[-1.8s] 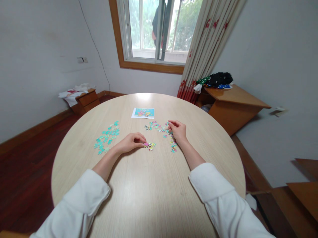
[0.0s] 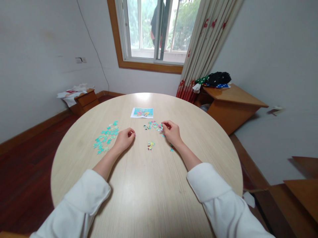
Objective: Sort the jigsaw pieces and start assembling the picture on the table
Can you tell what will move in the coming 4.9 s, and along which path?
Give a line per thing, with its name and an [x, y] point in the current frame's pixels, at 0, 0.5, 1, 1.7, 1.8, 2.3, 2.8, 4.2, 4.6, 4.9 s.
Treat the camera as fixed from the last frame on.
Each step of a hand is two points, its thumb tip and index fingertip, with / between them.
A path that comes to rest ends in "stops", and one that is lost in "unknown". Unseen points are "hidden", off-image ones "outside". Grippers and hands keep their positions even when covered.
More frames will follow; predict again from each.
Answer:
blue multicolored jigsaw piece: [162, 125] [157, 132] [156, 136] [159, 135] [159, 135] [158, 136] [157, 135] hidden hidden hidden
left hand: [134, 134]/[135, 135] [134, 134]/[135, 135] [136, 135]/[136, 136] [136, 135]/[137, 136] [136, 135]/[138, 136] [136, 135]/[138, 137] [136, 133]/[137, 135] [140, 137]/[138, 141] stops
right hand: [162, 125]/[160, 125] [158, 130]/[156, 130] [156, 134]/[156, 134] [160, 132]/[157, 132] [161, 131]/[157, 131] [161, 134]/[157, 134] [159, 133]/[157, 134] [175, 138]/[176, 138] stops

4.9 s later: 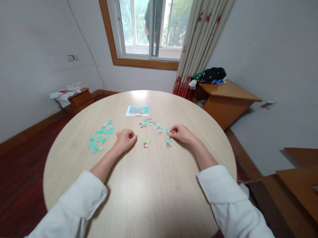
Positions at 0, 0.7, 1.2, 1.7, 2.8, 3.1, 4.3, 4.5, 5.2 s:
teal jigsaw piece: [170, 132] [163, 128] [147, 134] [147, 134] [145, 136] [142, 138] [142, 141] stops
left hand: [135, 136]/[133, 140] [136, 132]/[136, 136] [145, 136]/[146, 133] [144, 135]/[146, 133] [143, 136]/[144, 135] [141, 139]/[141, 137] [143, 143]/[141, 143] stops
right hand: [170, 136]/[170, 134] [162, 129]/[162, 128] [147, 136]/[149, 134] [148, 135]/[149, 135] [148, 135]/[150, 134] [150, 135]/[150, 135] [151, 141]/[145, 142] [151, 142]/[144, 143] [148, 144]/[145, 143]

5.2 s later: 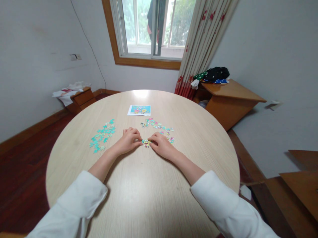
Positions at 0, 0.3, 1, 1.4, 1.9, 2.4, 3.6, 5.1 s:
left hand: [144, 143]/[141, 143] [144, 143]/[142, 143] [144, 142]/[143, 143] [144, 142]/[143, 142] [143, 142]/[144, 144] [139, 142]/[145, 144] [140, 141]/[145, 143] [127, 132]/[132, 132]
right hand: [150, 143]/[146, 142] [150, 143]/[146, 142] [149, 143]/[146, 143] [149, 143]/[146, 143] [152, 142]/[148, 143] [161, 134]/[155, 134] [174, 131]/[169, 132] [175, 128]/[171, 128]

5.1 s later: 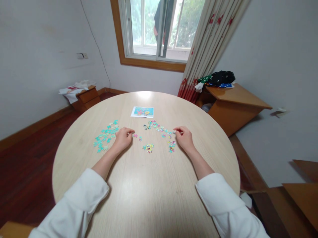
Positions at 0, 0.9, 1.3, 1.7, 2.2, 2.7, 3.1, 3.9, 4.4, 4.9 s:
pink jigsaw piece: [135, 136] [135, 137] [134, 139] stops
left hand: [130, 134]/[135, 133] [131, 140]/[135, 137] [132, 140]/[134, 139] [131, 140]/[134, 140] [130, 141]/[134, 142] [132, 142]/[135, 143] [132, 142]/[135, 141] [133, 142]/[135, 139] [137, 140]/[139, 140] [156, 159]/[153, 149]
right hand: [177, 132]/[174, 131] [176, 133]/[172, 132] [170, 135]/[166, 135] [166, 137]/[161, 137] [168, 136]/[163, 133] [173, 135]/[169, 132] [169, 135]/[166, 131] [181, 130]/[179, 133] [183, 131]/[184, 132] [184, 132]/[180, 131]

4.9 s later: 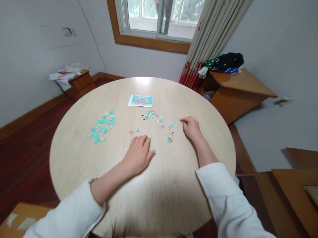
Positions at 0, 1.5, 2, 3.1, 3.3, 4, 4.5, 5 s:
teal patterned jigsaw piece: [180, 120] [179, 123] [179, 122] [150, 133] [149, 135] [148, 137] [149, 137] [178, 121]
left hand: [154, 150]/[151, 140] [160, 163]/[157, 146] [160, 162]/[155, 146] [159, 163]/[154, 147] [159, 163]/[154, 147] [159, 163]/[154, 146] [159, 163]/[154, 147] [157, 159]/[153, 145]
right hand: [183, 123]/[179, 121] [180, 123]/[179, 121] [179, 124]/[179, 121] [152, 132]/[148, 133] [151, 133]/[146, 133] [150, 135]/[146, 136] [151, 135]/[146, 135] [180, 120]/[177, 119]

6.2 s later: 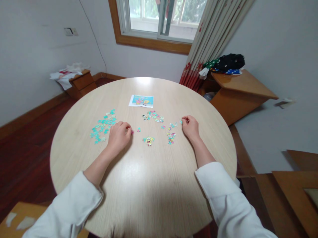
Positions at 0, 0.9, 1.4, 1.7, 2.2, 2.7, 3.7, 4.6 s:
left hand: [130, 128]/[131, 130] [127, 131]/[124, 132] [129, 131]/[125, 132] [129, 131]/[126, 132] [129, 131]/[126, 132] [131, 128]/[129, 132] stops
right hand: [184, 120]/[181, 120] [179, 122]/[177, 121] [178, 122]/[180, 118] [178, 122]/[180, 118] [178, 122]/[180, 118] [179, 122]/[177, 118] [168, 136]/[169, 135] [170, 135]/[169, 137]

